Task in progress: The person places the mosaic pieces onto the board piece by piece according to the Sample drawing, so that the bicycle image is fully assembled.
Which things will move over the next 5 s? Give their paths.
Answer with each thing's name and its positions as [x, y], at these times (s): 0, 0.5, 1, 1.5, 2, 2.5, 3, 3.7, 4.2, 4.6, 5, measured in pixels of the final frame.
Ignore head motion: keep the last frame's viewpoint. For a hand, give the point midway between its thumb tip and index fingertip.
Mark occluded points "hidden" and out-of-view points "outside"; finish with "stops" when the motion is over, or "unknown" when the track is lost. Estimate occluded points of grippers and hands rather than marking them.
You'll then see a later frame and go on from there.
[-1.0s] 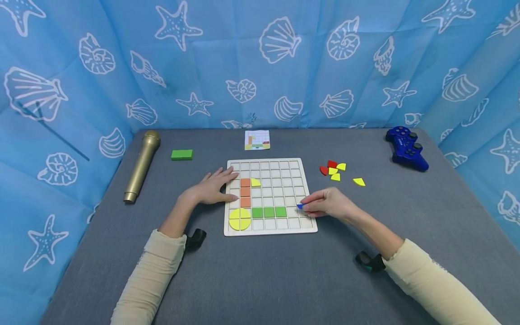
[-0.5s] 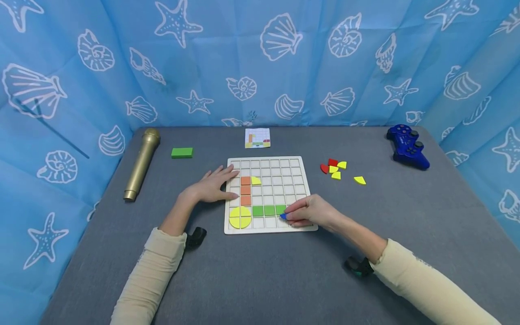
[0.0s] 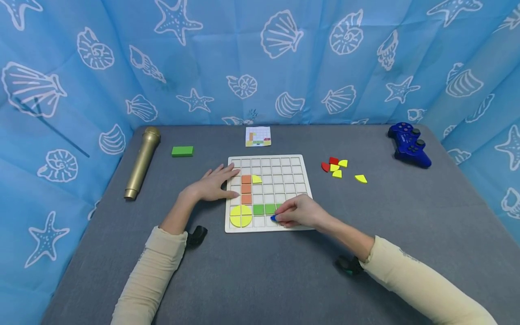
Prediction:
right hand: [281, 219] [280, 218] [277, 215] [277, 211] [277, 176] [269, 174] [282, 173] [323, 162] [348, 155] [365, 154] [373, 158]

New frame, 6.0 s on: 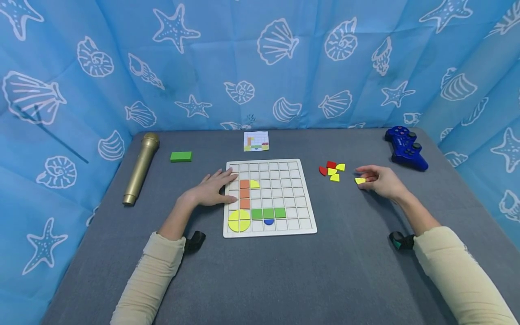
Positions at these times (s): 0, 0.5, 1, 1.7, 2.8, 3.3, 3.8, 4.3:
yellow quarter-circle mosaic piece: [360, 181] [358, 174] [330, 185] [303, 198] [292, 213] stops
right hand: [363, 178] [357, 174] [334, 182] [308, 196] [296, 209] [290, 203] [293, 195] [313, 177]

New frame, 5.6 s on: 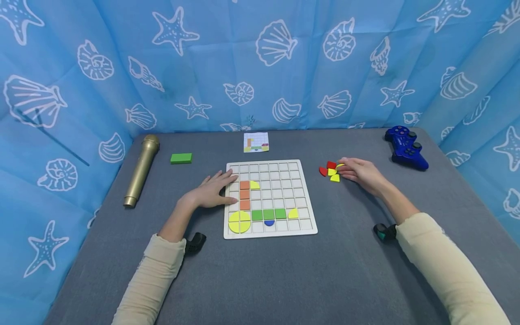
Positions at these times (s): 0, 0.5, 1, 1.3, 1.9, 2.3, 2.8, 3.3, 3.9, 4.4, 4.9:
yellow quarter-circle mosaic piece: [335, 178] [333, 180] [331, 181] [332, 180] [332, 179] [322, 190] [311, 202] [304, 210] stops
right hand: [347, 160] [341, 167] [335, 179] [333, 180] [334, 179] [326, 188] [316, 200] [309, 209] [307, 211] [307, 207] [311, 201]

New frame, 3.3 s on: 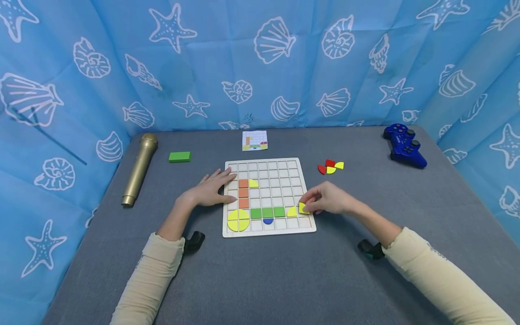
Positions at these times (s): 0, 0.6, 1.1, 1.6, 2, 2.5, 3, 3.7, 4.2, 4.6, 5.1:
yellow quarter-circle mosaic piece: [340, 165] [340, 165] [340, 165] [340, 165] [340, 165] [340, 165] [340, 165] [342, 170] [341, 175] [328, 185] [313, 193]
right hand: [308, 207] [306, 209] [306, 205] [310, 199] [326, 178] [351, 151] [343, 154] [345, 169] [346, 173] [330, 185] [318, 194]

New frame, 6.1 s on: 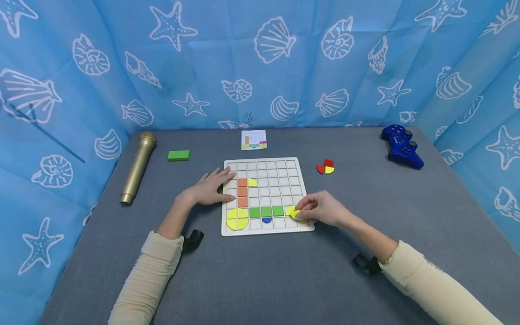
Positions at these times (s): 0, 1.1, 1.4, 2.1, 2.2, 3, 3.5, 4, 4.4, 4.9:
right hand: [302, 215] [300, 216] [301, 216] [300, 214] [301, 214] [297, 214] [314, 191] [339, 170] [353, 161] [350, 157]

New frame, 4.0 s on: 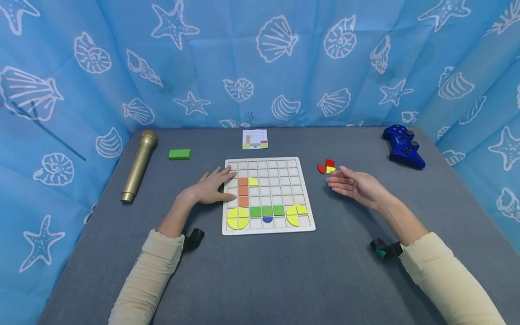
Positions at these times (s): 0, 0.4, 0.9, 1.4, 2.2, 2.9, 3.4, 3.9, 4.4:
yellow quarter-circle mosaic piece: [330, 169] [330, 169] [330, 169] [327, 171] [326, 174] [328, 169] [318, 185] [309, 202] [305, 217]
right hand: [340, 170] [355, 160] [352, 157] [339, 159] [329, 172] [333, 169] [322, 185] [312, 202] [309, 218]

